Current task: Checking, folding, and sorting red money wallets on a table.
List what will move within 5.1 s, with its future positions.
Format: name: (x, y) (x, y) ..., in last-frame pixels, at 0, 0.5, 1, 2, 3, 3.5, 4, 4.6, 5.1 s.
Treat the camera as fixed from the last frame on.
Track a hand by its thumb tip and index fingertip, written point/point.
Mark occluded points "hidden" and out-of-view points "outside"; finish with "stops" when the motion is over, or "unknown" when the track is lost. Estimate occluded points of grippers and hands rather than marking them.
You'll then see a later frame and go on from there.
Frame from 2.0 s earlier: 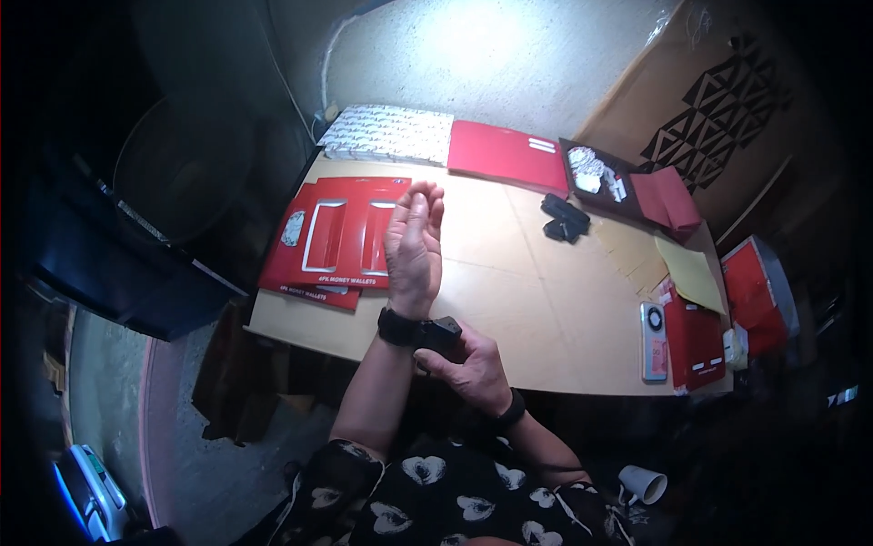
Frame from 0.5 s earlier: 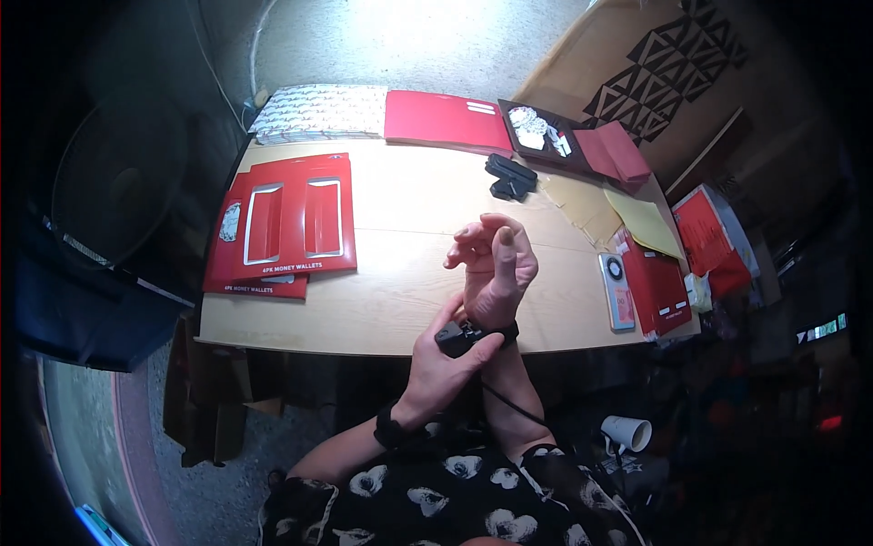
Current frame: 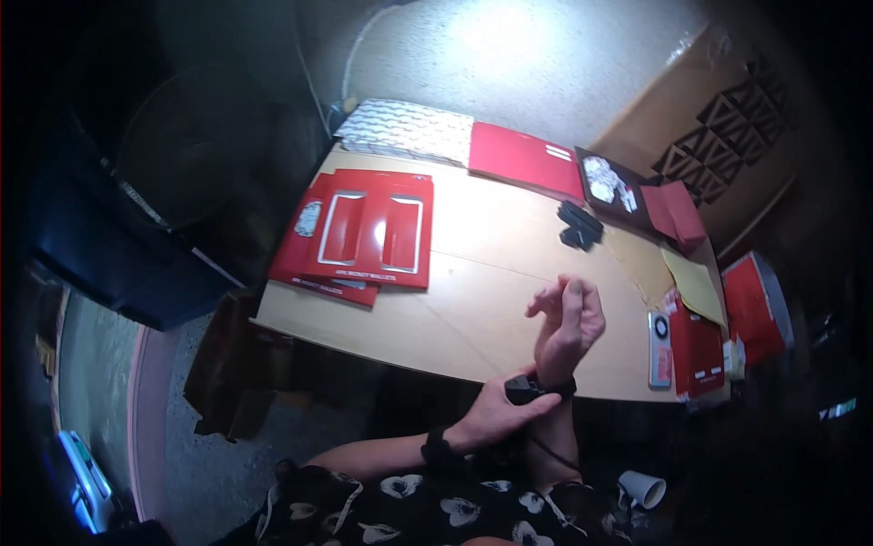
red money wallet display package: (372, 229) (372, 229) (364, 225) (325, 230) stops
left hand: (557, 397)/(554, 372) (380, 285)/(372, 264) (323, 236)/(313, 235) (256, 260)/(250, 247) (552, 335)/(547, 322) (601, 338)/(591, 325) (603, 371)/(590, 342) (550, 301)/(541, 297) (486, 243)/(487, 247)
right hand: (576, 284)/(562, 278) (478, 260)/(470, 258) (430, 247)/(425, 252) (457, 279)/(452, 276) (525, 266)/(514, 261) (588, 243)/(579, 235) (605, 256)/(595, 245) (558, 243)/(550, 239) (553, 241)/(547, 242)

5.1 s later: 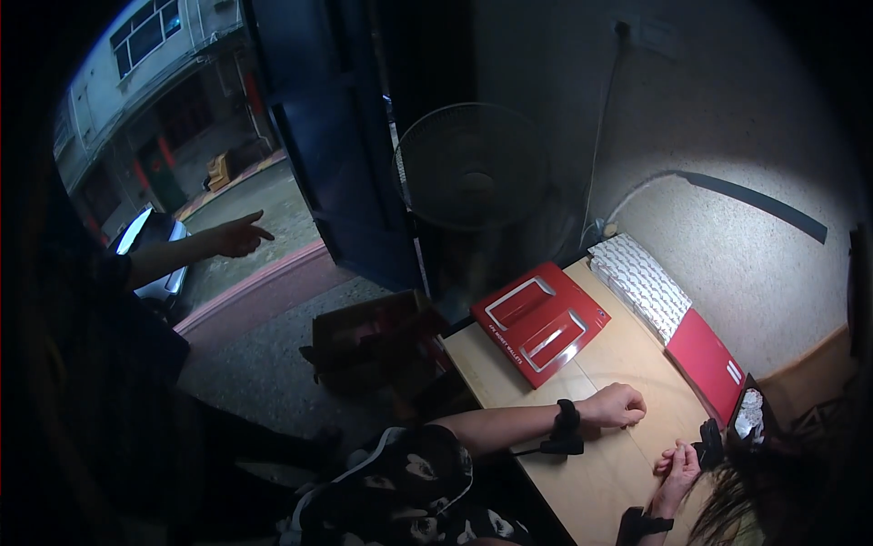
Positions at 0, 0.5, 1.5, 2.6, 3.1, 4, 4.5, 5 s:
left hand: (640, 415)/(639, 418) (630, 419)/(628, 416) (409, 253)/(438, 235) (658, 425)/(657, 414) (640, 359)/(638, 356) (645, 336)/(652, 323) (655, 330)/(656, 323) (673, 359)/(675, 353)
right hand: (682, 446)/(678, 443) (669, 444)/(666, 439) (657, 441)/(654, 436) (667, 450)/(665, 445) (669, 449)/(668, 444) unknown

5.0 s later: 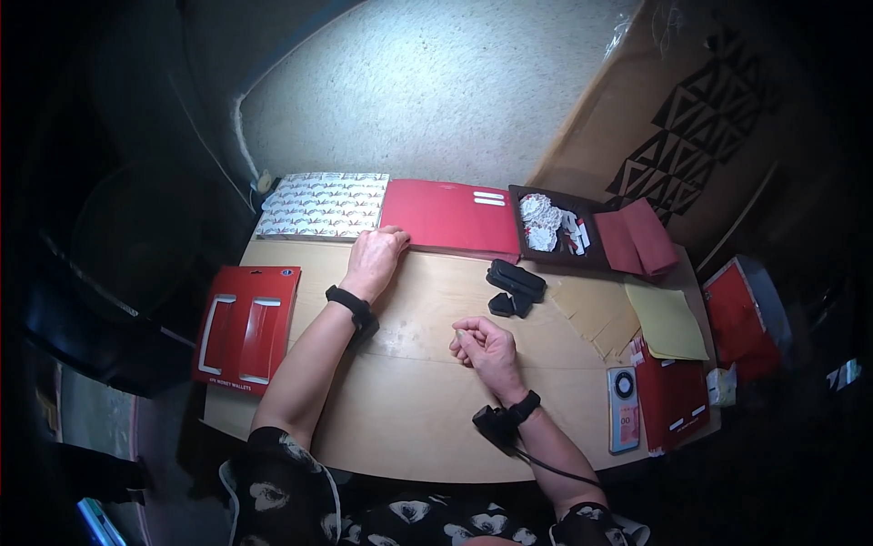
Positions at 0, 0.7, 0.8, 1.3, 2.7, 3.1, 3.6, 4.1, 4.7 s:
red folding money wallet card with white inside: (449, 216) (434, 243) (423, 290) (416, 370) (378, 261) (407, 284) (390, 293) (359, 300) (430, 223)
left hand: (404, 244)/(404, 235) (370, 268)/(374, 252) (351, 325)/(356, 305) (295, 421)/(325, 397) (317, 304)/(328, 287) (345, 306)/(354, 295) (322, 320)/(333, 306) (306, 301)/(314, 289) (465, 455)/(466, 390)
right hand: (462, 335)/(456, 330) (533, 299)/(480, 294) (536, 299)/(486, 292) (464, 393)/(451, 374) (350, 458)/(340, 412) (337, 449)/(343, 437) (368, 426)/(367, 406) (405, 314)/(451, 233) (478, 246)/(485, 228)

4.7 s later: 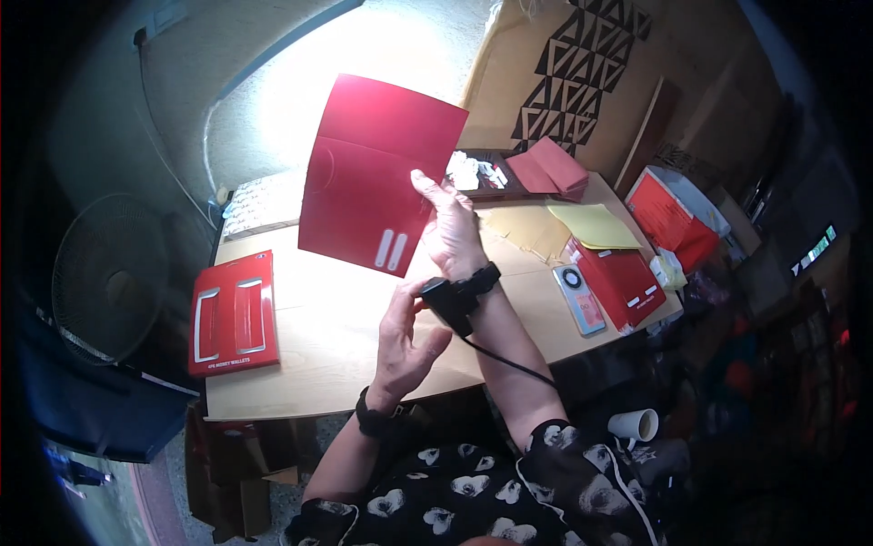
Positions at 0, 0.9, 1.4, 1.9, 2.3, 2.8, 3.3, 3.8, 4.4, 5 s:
red folding money wallet card with white inside: (377, 175) (420, 213) (386, 267) (390, 340) (389, 346) (384, 264) (381, 242) (379, 273) (382, 228) (396, 335)
left hand: (452, 324)/(436, 279) (456, 358)/(439, 312) (329, 267)/(334, 253) (349, 369)/(352, 356) (348, 377)/(352, 366) (329, 315)/(331, 300) (322, 280)/(321, 265) (321, 286)/(322, 275) (354, 349)/(340, 307) (375, 387)/(387, 372)
right hand: (417, 175)/(419, 163) (453, 229)/(448, 226) (435, 257)/(423, 250) (435, 360)/(432, 354) (436, 366)/(429, 358) (433, 273)/(421, 267) (442, 234)/(425, 221) (430, 236)/(417, 236) (448, 234)/(429, 223) (438, 341)/(429, 328)

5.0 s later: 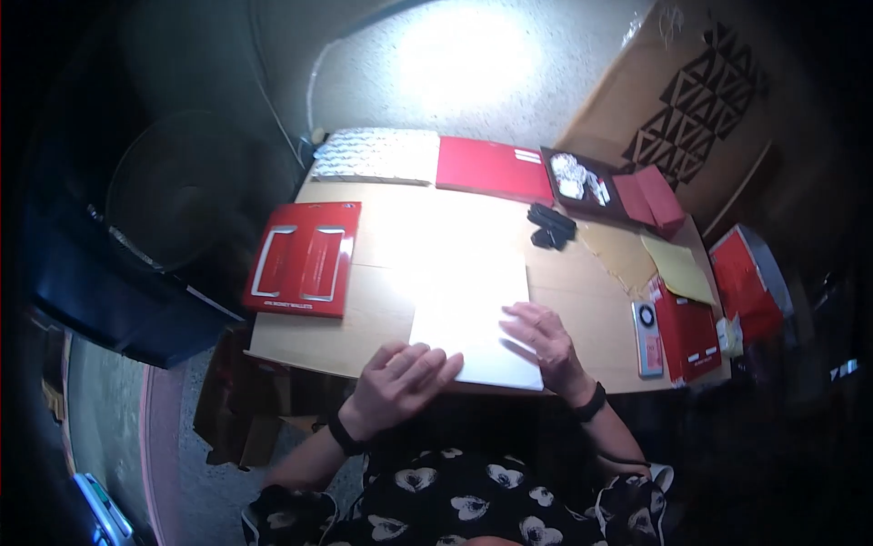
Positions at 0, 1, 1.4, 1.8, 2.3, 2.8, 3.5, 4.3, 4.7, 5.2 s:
red folding money wallet card with white inside: (473, 325) (479, 319) (474, 321) (474, 296) (473, 293) (471, 289) (483, 316) (488, 326) (489, 332) (487, 334)
left hand: (436, 370)/(454, 359) (433, 366)/(433, 356) (432, 352)/(422, 341) (433, 313)/(422, 309) (433, 318)/(420, 312) (441, 326)/(443, 286) (457, 360)/(467, 321) (466, 363)/(471, 330) (462, 364)/(464, 321) (451, 364)/(461, 324)
right hand: (510, 342)/(506, 327) (521, 371)/(524, 364) (513, 355)/(536, 365) (511, 317)/(529, 329) (494, 338)/(506, 299) (469, 380)/(475, 324) (512, 310)/(528, 266) (518, 310)/(522, 305) (523, 343)/(514, 317) (512, 356)/(514, 338)

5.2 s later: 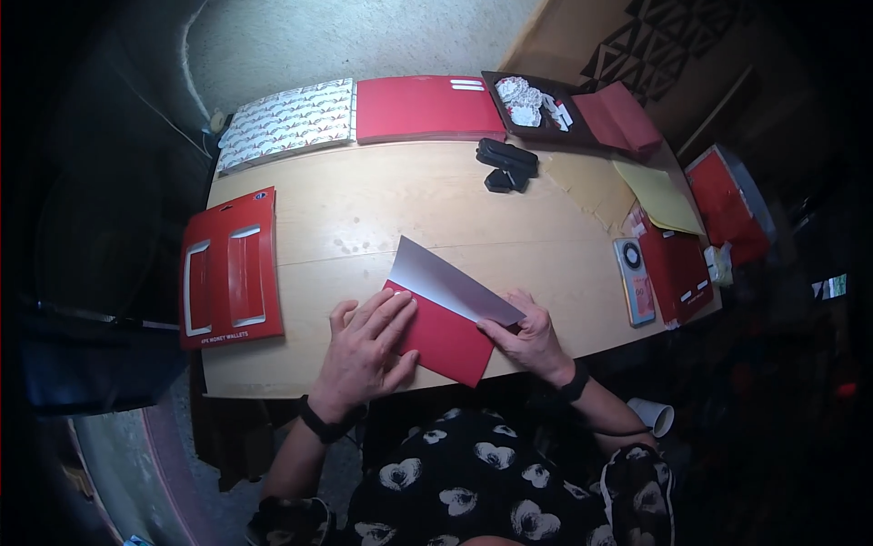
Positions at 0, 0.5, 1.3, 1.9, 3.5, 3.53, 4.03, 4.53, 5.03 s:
red folding money wallet card with white inside: (449, 310) (450, 299) (435, 147) (419, 290) (427, 352) (428, 352) (423, 359) (414, 368) (433, 299)
left hand: (416, 354)/(416, 307) (414, 344)/(410, 300) (384, 323)/(367, 288) (365, 303)/(335, 263) (366, 347)/(380, 330) (366, 349)/(381, 330) (360, 363)/(381, 334) (357, 371)/(384, 335) (331, 326)/(335, 299)
right hand: (484, 329)/(482, 307) (494, 308)/(490, 300) (476, 178)/(472, 177) (476, 293)/(470, 289) (484, 336)/(472, 326) (485, 338)/(469, 325) (488, 356)/(461, 336) (473, 411)/(440, 355) (465, 344)/(449, 320)

